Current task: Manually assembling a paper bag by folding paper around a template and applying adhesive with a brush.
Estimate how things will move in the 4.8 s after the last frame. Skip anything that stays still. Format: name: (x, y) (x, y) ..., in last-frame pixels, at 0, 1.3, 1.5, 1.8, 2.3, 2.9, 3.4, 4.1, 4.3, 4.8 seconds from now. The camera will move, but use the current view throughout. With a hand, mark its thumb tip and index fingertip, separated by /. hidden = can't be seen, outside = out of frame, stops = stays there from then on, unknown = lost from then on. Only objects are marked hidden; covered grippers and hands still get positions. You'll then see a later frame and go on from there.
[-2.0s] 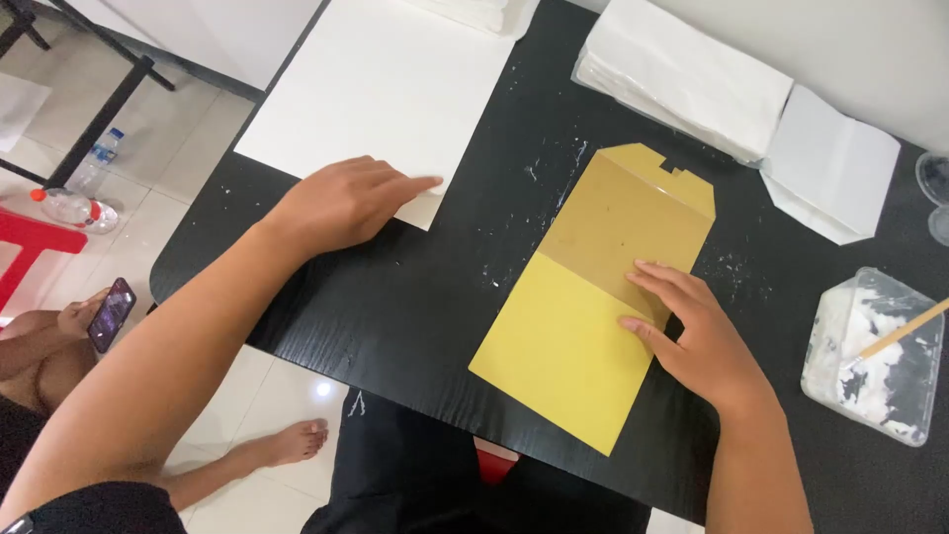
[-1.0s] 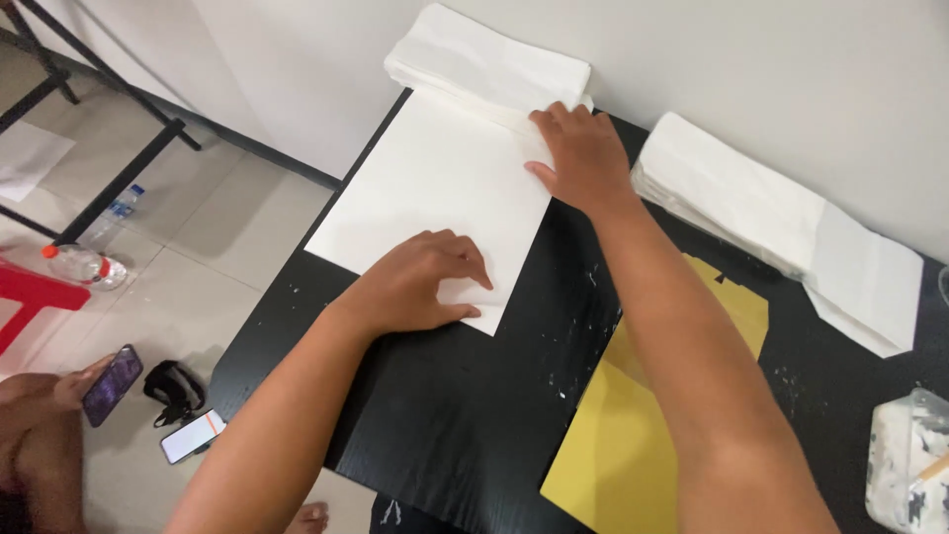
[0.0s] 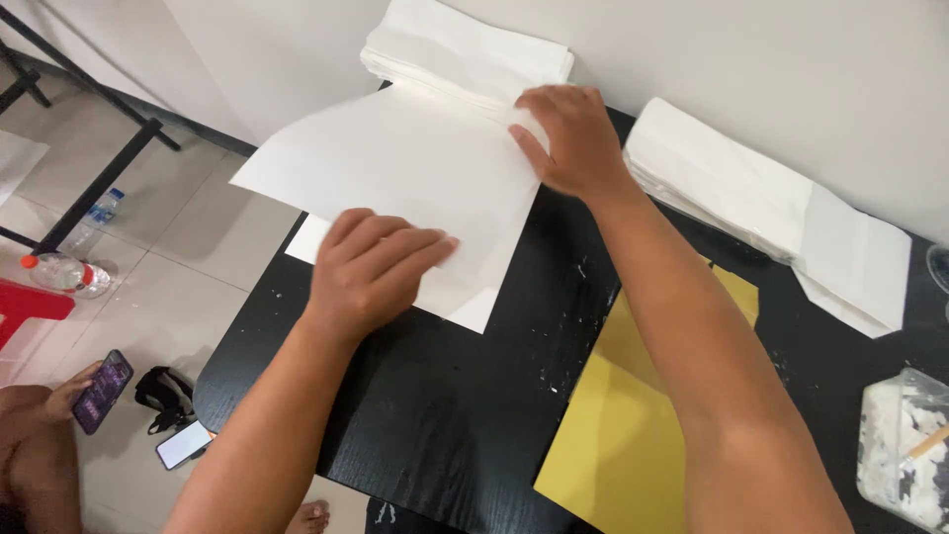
white paper sheet: (408, 185) (767, 347) (727, 342) (709, 351) (768, 353) (840, 354) (912, 397) (835, 317) (786, 326) (714, 343)
yellow cardboard template: (645, 393) (645, 393) (645, 393) (645, 393) (645, 393) (645, 393) (625, 390) (589, 332) (518, 309) (663, 408)
left hand: (419, 236)/(449, 244) (680, 209)/(671, 223) (642, 222)/(639, 226) (625, 227)/(627, 225) (691, 248)/(666, 237) (654, 201)/(662, 196) (681, 272)/(687, 267) (582, 153)/(572, 148) (488, 115)/(499, 105) (695, 214)/(689, 205)
right hand: (514, 128)/(518, 109) (938, 372)/outside (867, 383)/(840, 360) (835, 390)/(855, 351) (899, 412)/(919, 368) outside outside outside (897, 387)/(911, 357) (794, 365)/(882, 325)

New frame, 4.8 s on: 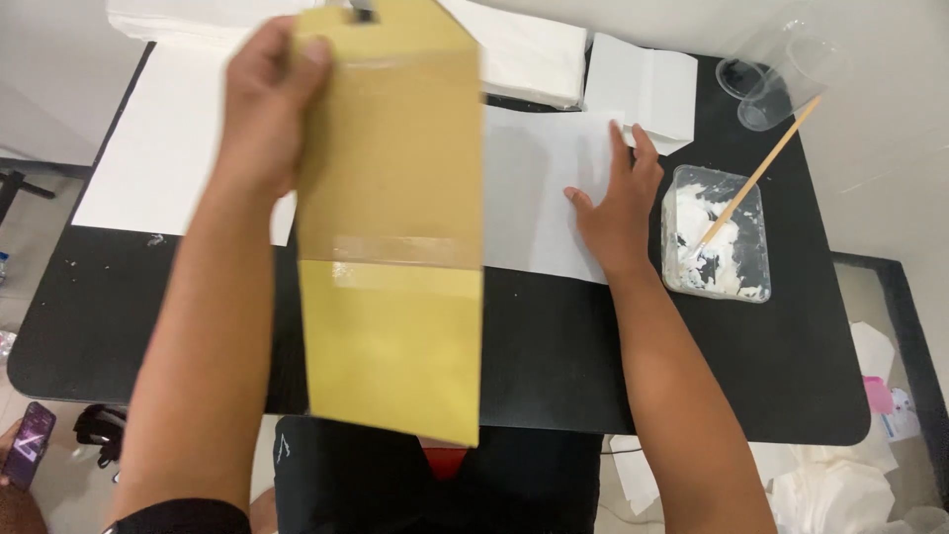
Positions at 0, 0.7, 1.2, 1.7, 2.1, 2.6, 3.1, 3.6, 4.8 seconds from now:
white paper sheet: (492, 190) (549, 203) (476, 187) stops
yellow cardboard template: (391, 237) (459, 231) (474, 260) (478, 268) stops
left hand: (323, 42)/(326, 38) (427, 75)/(438, 72) (461, 129)/(461, 123) (456, 146)/(455, 149) (457, 149)/(456, 151) (464, 155)/(458, 143) (508, 209)/(505, 161) (509, 215)/(505, 163) (509, 219)/(504, 166)
right hand: (570, 189)/(615, 126) (559, 201)/(566, 164) (563, 194)/(565, 159) (556, 187)/(563, 161) (543, 200)/(562, 161) (546, 203)/(565, 157) (549, 199)/(563, 158) (550, 204)/(565, 163) (549, 200)/(575, 161)

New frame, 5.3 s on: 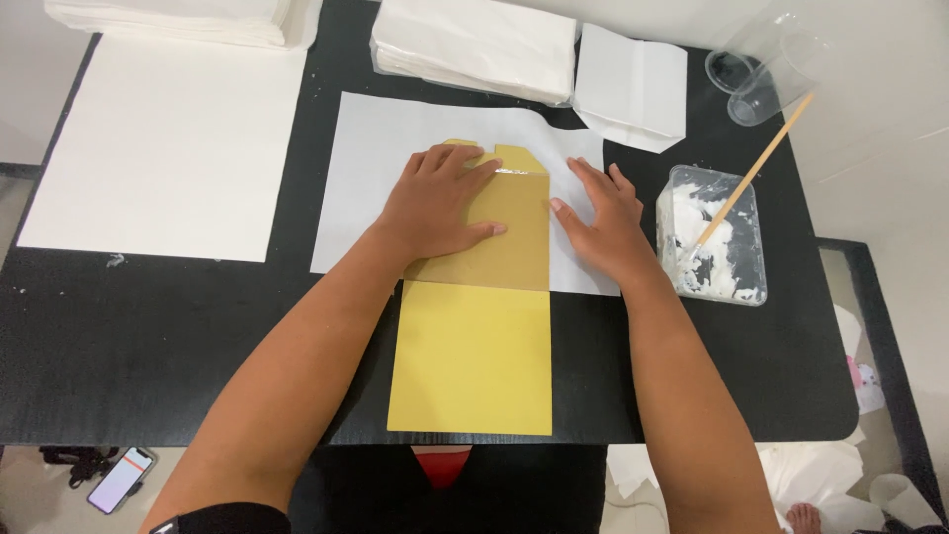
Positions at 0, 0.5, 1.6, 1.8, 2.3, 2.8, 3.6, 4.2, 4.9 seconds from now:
white paper sheet: (467, 190) (470, 193) (471, 189) (477, 190) (473, 194) (464, 195) (426, 188) stops
left hand: (502, 228)/(495, 169) (505, 229)/(496, 169) (504, 227)/(495, 171) (504, 225)/(496, 169) (501, 226)/(494, 170) (500, 225)/(492, 169) (461, 190)/(483, 155) (491, 207)/(490, 166) (483, 186)/(488, 162)
right hand: (553, 203)/(569, 165) (594, 203)/(630, 160) (566, 175)/(604, 149) (577, 143)/(634, 130) (595, 192)/(639, 142) (577, 188)/(593, 193) (497, 192)/(505, 209) (506, 258)/(524, 216) (491, 312)/(523, 274)

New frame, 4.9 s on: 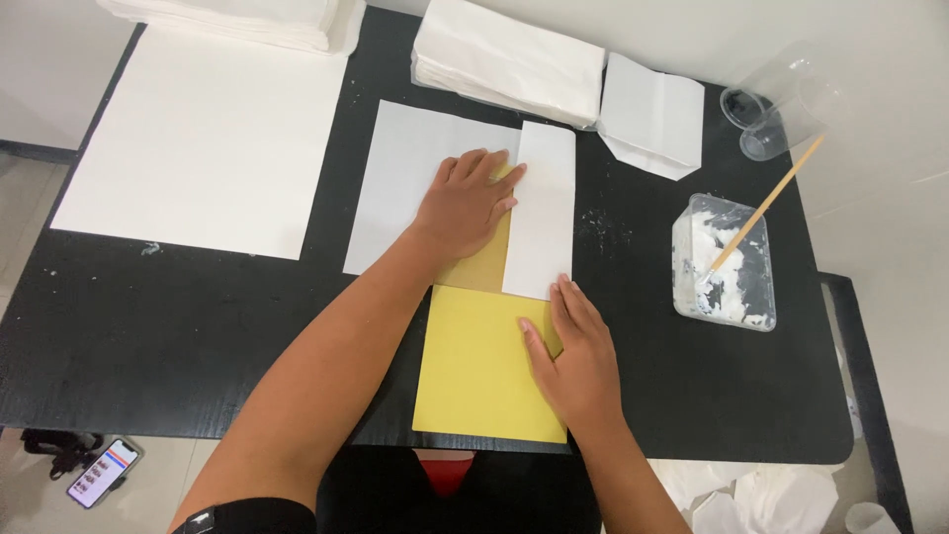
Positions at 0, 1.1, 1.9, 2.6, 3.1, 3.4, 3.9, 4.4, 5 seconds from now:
white paper sheet: (463, 200) (468, 207) (487, 230) (486, 228) (492, 227) (492, 229) stops
left hand: (515, 200)/(519, 177) (570, 285)/(580, 244) (601, 230)/(601, 182) (611, 213)/(609, 172) (544, 334)/(569, 293) (546, 338)/(549, 312) (534, 288)/(536, 264) (451, 213)/(439, 166) (457, 199)/(442, 131)
right hand: (521, 322)/(551, 287) (530, 333)/(554, 300) (553, 363)/(574, 326) (554, 360)/(574, 325) (571, 356)/(574, 326) (564, 233)/(575, 215) (544, 218)/(566, 183) stops

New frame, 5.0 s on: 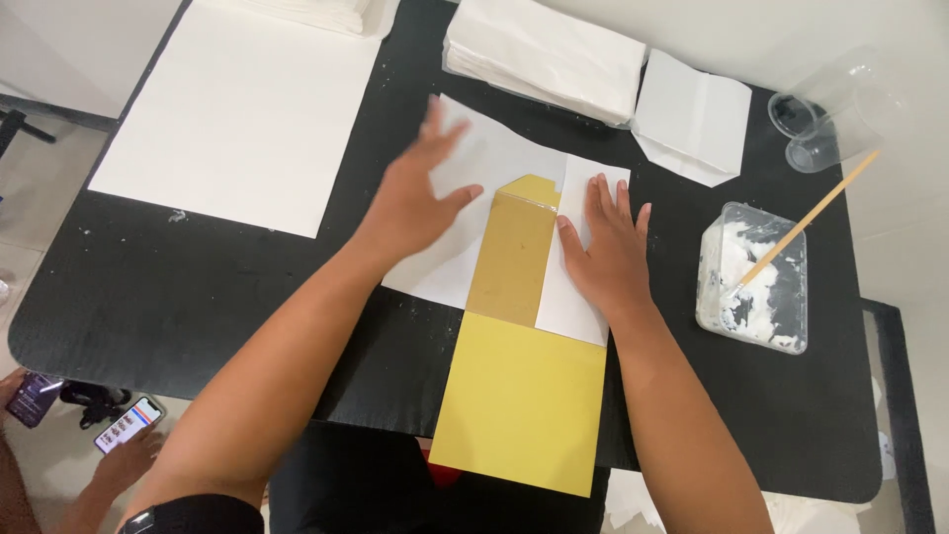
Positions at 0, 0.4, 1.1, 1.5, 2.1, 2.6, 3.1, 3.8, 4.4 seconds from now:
white paper sheet: (507, 230) (510, 228) (552, 239) stops
left hand: (475, 190)/(465, 120) (442, 188)/(439, 193) (558, 220)/(546, 238) (557, 222)/(541, 238) (560, 278)/(564, 225) (572, 283)/(565, 219) (572, 287)/(563, 218) (562, 287)/(545, 231) (568, 288)/(539, 238)
right hand: (563, 219)/(593, 179) (561, 216)/(590, 184) (580, 220)/(589, 184) (580, 219)/(588, 183) (584, 221)/(589, 183) (583, 221)/(593, 180) (573, 220)/(570, 195) (481, 157)/(503, 143) (477, 176)/(503, 162)

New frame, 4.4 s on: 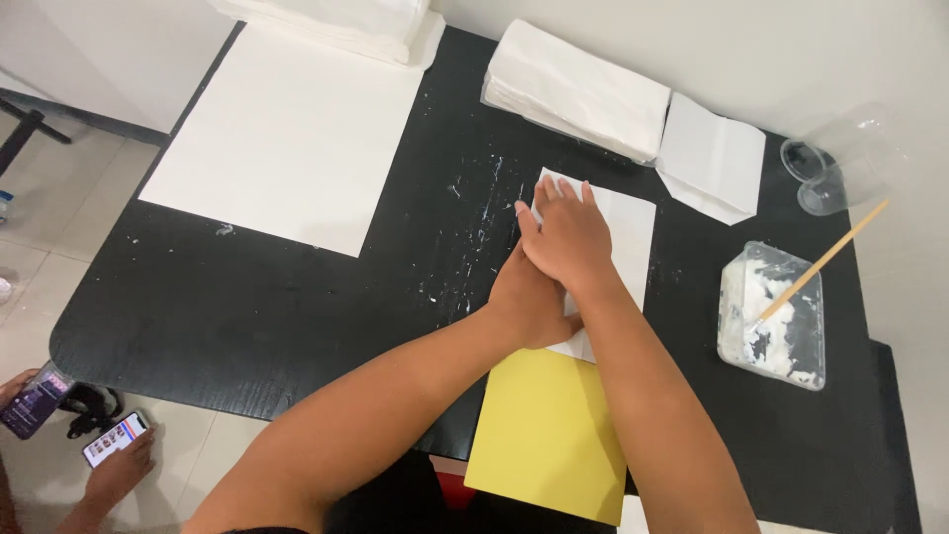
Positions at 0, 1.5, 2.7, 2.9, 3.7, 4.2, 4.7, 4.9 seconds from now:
white paper sheet: (584, 267) (610, 275) (614, 275) (616, 275) (581, 268) stops
left hand: (605, 316)/(573, 267) (614, 302)/(607, 256) (628, 369)/(623, 266) (615, 339)/(633, 246) (487, 362)/(533, 306) (503, 317)/(496, 286) (633, 397)/(634, 338) (633, 391)/(639, 338)
right hand: (515, 205)/(537, 191) (665, 389)/(677, 350) (639, 374)/(653, 331) (641, 372)/(653, 329) (644, 374)/(652, 329) (642, 374)/(649, 332) (684, 357)/(662, 334) outside/(925, 235)

